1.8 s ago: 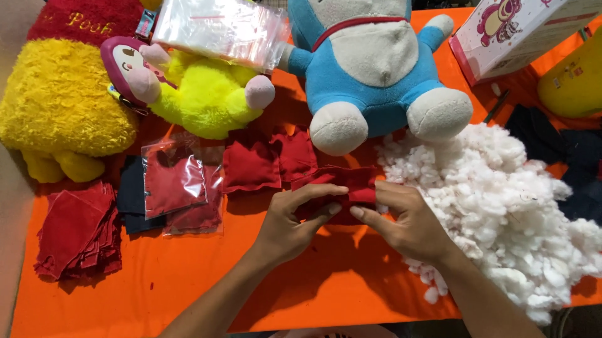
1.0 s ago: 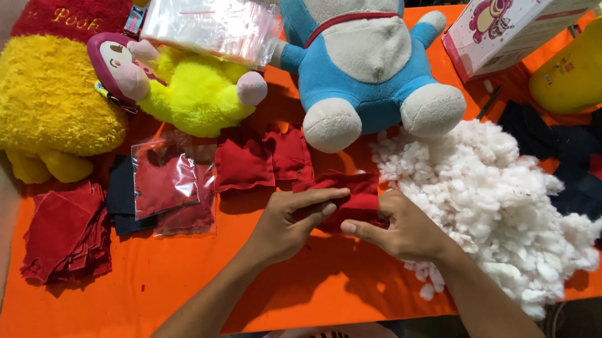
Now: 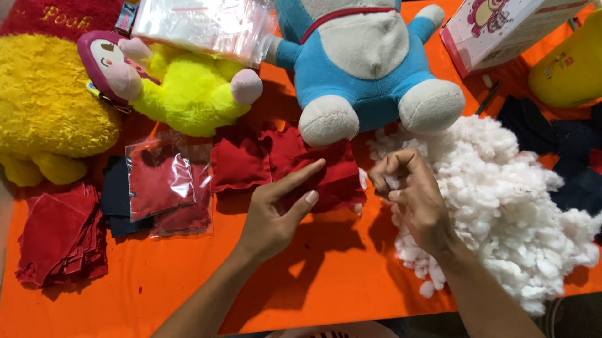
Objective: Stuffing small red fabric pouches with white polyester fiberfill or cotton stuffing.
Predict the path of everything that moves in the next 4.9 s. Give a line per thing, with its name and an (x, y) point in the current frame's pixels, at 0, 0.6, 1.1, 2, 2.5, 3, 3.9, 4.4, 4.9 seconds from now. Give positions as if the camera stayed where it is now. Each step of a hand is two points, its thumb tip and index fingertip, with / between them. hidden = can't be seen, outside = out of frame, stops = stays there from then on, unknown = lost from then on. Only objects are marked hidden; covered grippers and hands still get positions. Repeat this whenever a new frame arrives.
red fabric pouch: (325, 178) (315, 179) (316, 181) (326, 189) (328, 192) (318, 187) (329, 196) (332, 194) (336, 196)
white stuffing tuft: (390, 182) (358, 181) (356, 182) hidden hidden (355, 196) hidden hidden hidden
left hand: (315, 193)/(321, 158) (315, 185)/(316, 172) (320, 187)/(320, 173) (333, 201)/(334, 178) (328, 197)/(337, 174) (322, 192)/(328, 164) (336, 209)/(335, 178) (326, 208)/(337, 175) (333, 211)/(345, 179)
right hand: (393, 190)/(390, 168) (368, 171)/(366, 161) (365, 178)/(362, 170) (358, 204)/(350, 160) (361, 202)/(359, 149) (361, 205)/(357, 157) (348, 223)/(333, 177) (356, 214)/(339, 174) (359, 205)/(346, 177)

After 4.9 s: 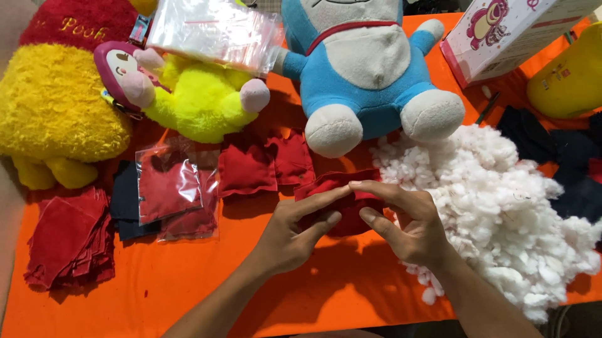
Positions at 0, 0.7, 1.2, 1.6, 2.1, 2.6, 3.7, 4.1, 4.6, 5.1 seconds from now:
red fabric pouch: (340, 201) (320, 185) (318, 189) (315, 189) (316, 185) (315, 179) (319, 189) (321, 191) (314, 185) (316, 186)
left hand: (338, 215)/(349, 184) (310, 191)/(321, 178) (312, 191)/(324, 180) (309, 190)/(322, 179) (309, 188)/(320, 176) (309, 186)/(319, 175) (323, 199)/(322, 189) (326, 201)/(324, 192) (320, 192)/(317, 185) (321, 193)/(318, 186)
right hand: (363, 210)/(351, 182) (358, 208)/(361, 203) (357, 210)/(362, 200) (351, 217)/(353, 210) (356, 205)/(356, 204) (360, 202)/(357, 206) (361, 192)/(362, 191) (355, 200)/(347, 193) (334, 208)/(336, 209) (358, 199)/(349, 188)

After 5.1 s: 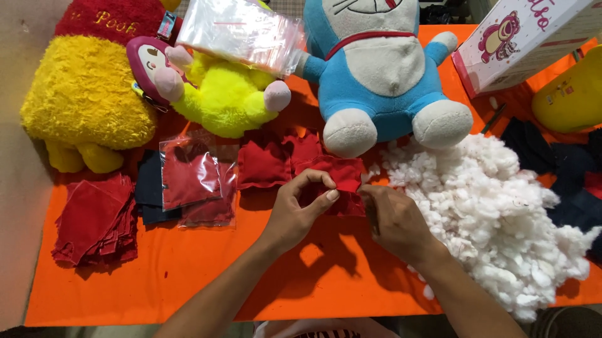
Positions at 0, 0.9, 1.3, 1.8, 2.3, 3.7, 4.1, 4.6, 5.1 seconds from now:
white stuffing tuft: hidden (361, 188) (361, 188) (366, 197) (364, 198) (368, 198) (377, 197) (370, 189) (367, 196)
left hand: (337, 192)/(334, 185) (335, 190)/(334, 183) (335, 190)/(333, 185) (339, 192)/(338, 191) (342, 194)/(341, 193) (341, 192)/(345, 192) (336, 187)/(340, 185) (344, 193)/(346, 187) (347, 200)/(348, 192)
right hand: (369, 199)/(361, 189) (363, 193)/(355, 192) (365, 190)/(361, 191) (370, 199)/(363, 192) (367, 204)/(370, 194) (371, 199)/(371, 192) (382, 196)/(379, 192) (369, 188)/(371, 180) (364, 196)/(366, 189)

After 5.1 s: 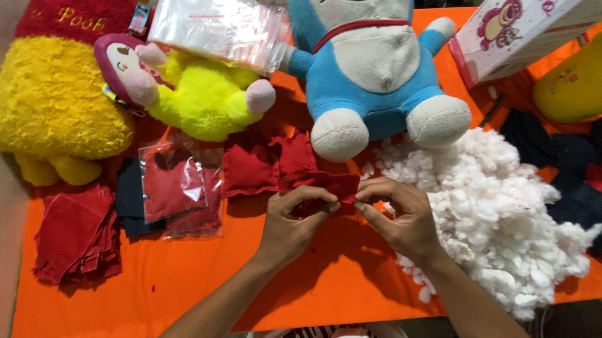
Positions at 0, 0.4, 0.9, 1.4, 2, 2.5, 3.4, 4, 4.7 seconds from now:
white stuffing tuft: (358, 203) (359, 202) (357, 206) (349, 210) (350, 212) (359, 195) (362, 193) (355, 210) (356, 210)
left hand: (337, 207)/(338, 200) (334, 200)/(339, 195) (336, 201)/(341, 197) (330, 198)/(336, 195) (333, 200)/(333, 194) (338, 201)/(343, 190) (343, 219)/(342, 193) (348, 212)/(350, 197) (342, 207)/(343, 203)
right hand: (356, 203)/(357, 196) (358, 205)/(361, 193) (353, 208)/(355, 202) (353, 213)/(349, 211) (353, 218)/(351, 212) (366, 199)/(360, 192) (365, 197)/(364, 191) (361, 213)/(358, 207) (360, 212)/(362, 196)

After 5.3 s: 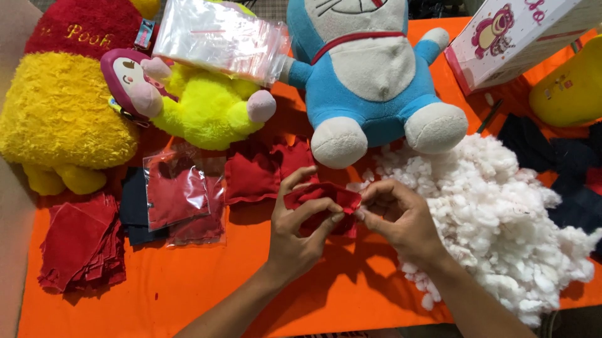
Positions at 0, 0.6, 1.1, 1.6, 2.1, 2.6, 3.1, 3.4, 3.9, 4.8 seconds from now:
red fabric pouch: (325, 207) (347, 221) (339, 220) (347, 221) (353, 227) (351, 228) (356, 237) (357, 241) (343, 236) (325, 223)
left hand: (339, 212)/(337, 207) (346, 226)/(356, 221) (337, 220)/(349, 214) (344, 226)/(354, 219) (351, 235)/(363, 221) (344, 235)/(356, 219) (350, 240)/(365, 222) (353, 246)/(371, 229) (335, 235)/(351, 222) (328, 228)/(318, 213)
right hand: (357, 216)/(362, 201) (353, 222)/(366, 221) (357, 231)/(354, 215) (354, 229)/(358, 216) (349, 231)/(363, 217) (352, 231)/(347, 196) (350, 240)/(339, 211) (356, 239)/(333, 215) (362, 234)/(352, 213) (352, 210)/(369, 204)

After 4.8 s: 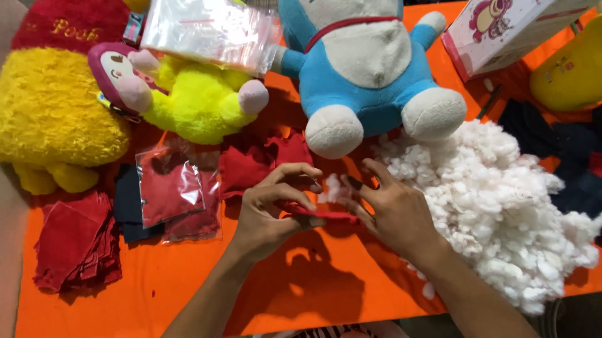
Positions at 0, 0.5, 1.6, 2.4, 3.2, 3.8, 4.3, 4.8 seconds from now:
red fabric pouch: (320, 215) (334, 221) (337, 219) (327, 219) (324, 216) (331, 217) stops
white stuffing tuft: (367, 173) (369, 177) (361, 198) (358, 213) (353, 205) (353, 193) (356, 203) (357, 217)
left hand: (324, 220)/(313, 205) (331, 215)/(328, 207) (331, 206)/(335, 194) (325, 201)/(324, 195) (332, 200)/(329, 204) (334, 203)/(336, 200) (334, 204)/(335, 198) (332, 203)/(335, 195)
right hand: (350, 202)/(367, 196) (360, 189)/(364, 183) (361, 202)/(365, 197) (353, 215)/(353, 208) (354, 210)/(351, 198) (361, 196)/(359, 185) (359, 203)/(355, 196) (359, 211)/(353, 215)

